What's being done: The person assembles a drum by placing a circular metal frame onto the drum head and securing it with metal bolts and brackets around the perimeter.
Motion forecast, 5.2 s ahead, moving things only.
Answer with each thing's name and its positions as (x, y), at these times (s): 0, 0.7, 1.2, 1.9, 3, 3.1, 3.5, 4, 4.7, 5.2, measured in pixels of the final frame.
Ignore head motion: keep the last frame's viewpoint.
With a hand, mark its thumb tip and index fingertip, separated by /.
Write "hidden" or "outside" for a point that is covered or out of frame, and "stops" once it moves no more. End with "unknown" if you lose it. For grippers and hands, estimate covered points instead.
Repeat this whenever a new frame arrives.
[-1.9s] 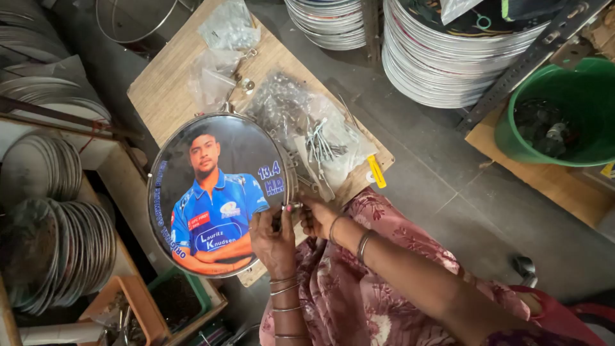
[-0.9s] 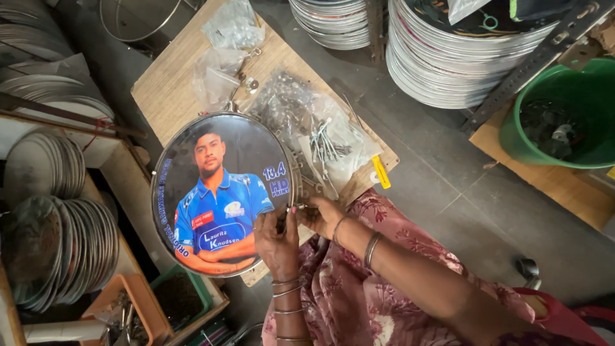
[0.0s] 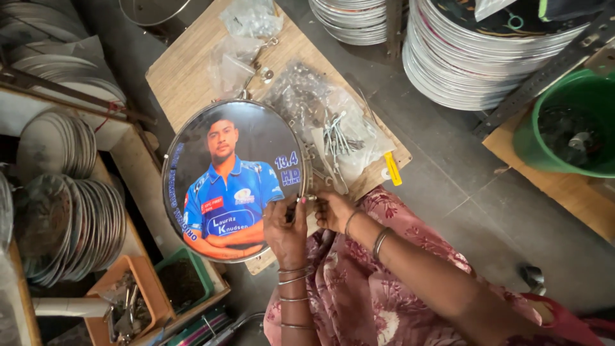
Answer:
right hand: (316, 192)/(316, 201) (320, 194)/(312, 193) (318, 189)/(315, 203) (318, 192)/(319, 208) (320, 189)/(320, 208) (320, 192)/(317, 203) (318, 191)/(317, 202) (316, 189)/(319, 203) (321, 186)/(322, 202) (318, 200)/(311, 183)

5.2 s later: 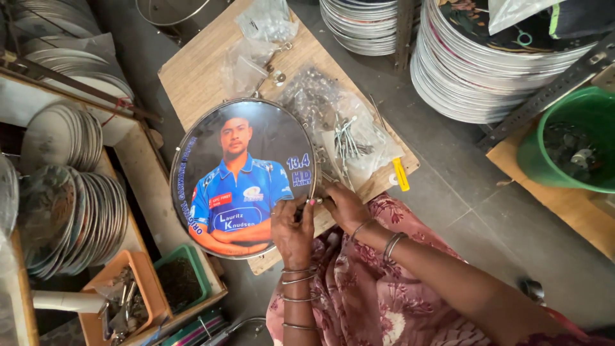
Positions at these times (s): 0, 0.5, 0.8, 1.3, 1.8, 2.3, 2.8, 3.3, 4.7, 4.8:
right hand: (324, 201)/(318, 184) (323, 204)/(327, 190) (323, 204)/(322, 180) (324, 200)/(319, 188) (332, 198)/(329, 187) (328, 203)/(328, 182) (327, 195)/(322, 198) (326, 190)/(324, 207) stops

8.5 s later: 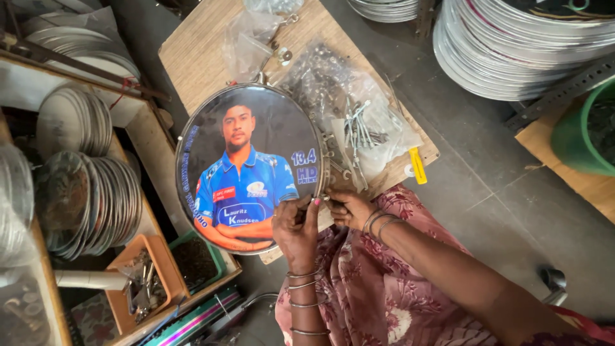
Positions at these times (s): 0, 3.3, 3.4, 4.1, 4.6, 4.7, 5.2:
drum with printed portrait head: (250, 169) (267, 198) (262, 184) (250, 170) stops
metal tension bolt: (325, 198) hidden hidden (317, 207) stops
left hand: (318, 201)/(309, 198) (331, 193)/(318, 186) (333, 193)/(320, 186) (312, 204)/(299, 204) stops
right hand: (331, 191)/(330, 198) (306, 199)/(307, 204) (319, 191)/(320, 196) (334, 195)/(329, 195) (329, 193)/(326, 201) (326, 195)/(321, 199) (324, 193)/(325, 202)

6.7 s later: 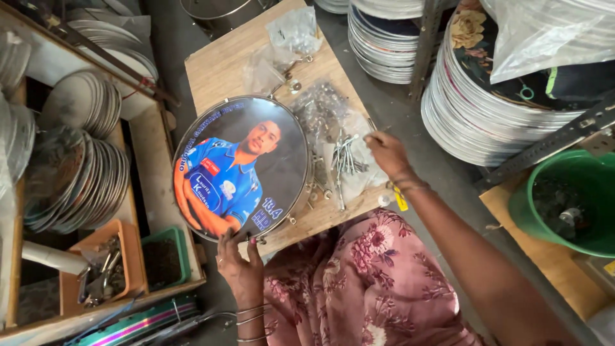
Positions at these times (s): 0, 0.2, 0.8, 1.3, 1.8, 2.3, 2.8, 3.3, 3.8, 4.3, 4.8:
drum with printed portrait head: (242, 169) (241, 167) (246, 180) (238, 186) (242, 180) (243, 177) (245, 174) (242, 175) (230, 173) stops
metal tension bolt: hidden hidden hidden (357, 163) (329, 169) (327, 171) (324, 177) (310, 170) (282, 168) (275, 174) (272, 169)
left hand: (252, 239)/(241, 234) (250, 242)/(240, 237) (245, 253)/(226, 244) (305, 206)/(286, 186) (299, 205)/(288, 179) (298, 206)/(287, 180) (300, 206)/(290, 180) (291, 204)/(278, 179) (266, 202)/(248, 178) (261, 188)/(253, 157) (264, 176)/(257, 153)
right hand: (368, 140)/(366, 141) (359, 136)/(351, 125) (369, 164)/(364, 162) (364, 166)/(363, 166) (338, 171)/(335, 172) (342, 170)/(336, 168) (333, 185)/(330, 179) (324, 181)/(315, 167) (292, 175)/(292, 163) (287, 174)/(288, 159) (285, 176)/(287, 162)

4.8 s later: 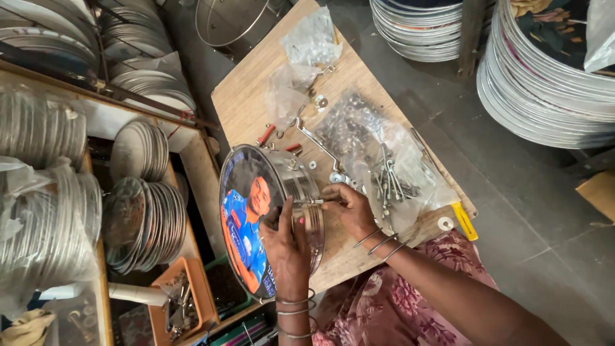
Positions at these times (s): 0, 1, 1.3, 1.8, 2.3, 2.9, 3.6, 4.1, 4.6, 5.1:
drum with printed portrait head: (261, 219) (270, 213) (268, 211) (276, 203) (278, 199) (277, 201) (277, 201) (275, 204) stops
metal tension bolt: (308, 202) (328, 192) (333, 191) (338, 182) (336, 179) (335, 178) (333, 182) (331, 182) (337, 179) (341, 180)
left hand: (299, 220)/(288, 197) (323, 199)/(318, 190) (327, 194)/(324, 187) (329, 174)/(325, 167) (321, 169)/(319, 162) (322, 170)/(320, 164) (331, 180)/(312, 164) (331, 185)/(316, 176) (337, 181)/(325, 180) (341, 181)/(333, 177)
right hand: (324, 207)/(324, 192) (339, 192)/(336, 177) (349, 189)/(342, 180) (350, 186)/(346, 175) (349, 186)/(346, 182) (352, 187)/(344, 178) (343, 186)/(340, 175) (344, 186)/(341, 175) (349, 185)/(342, 173) (351, 183)/(347, 174)

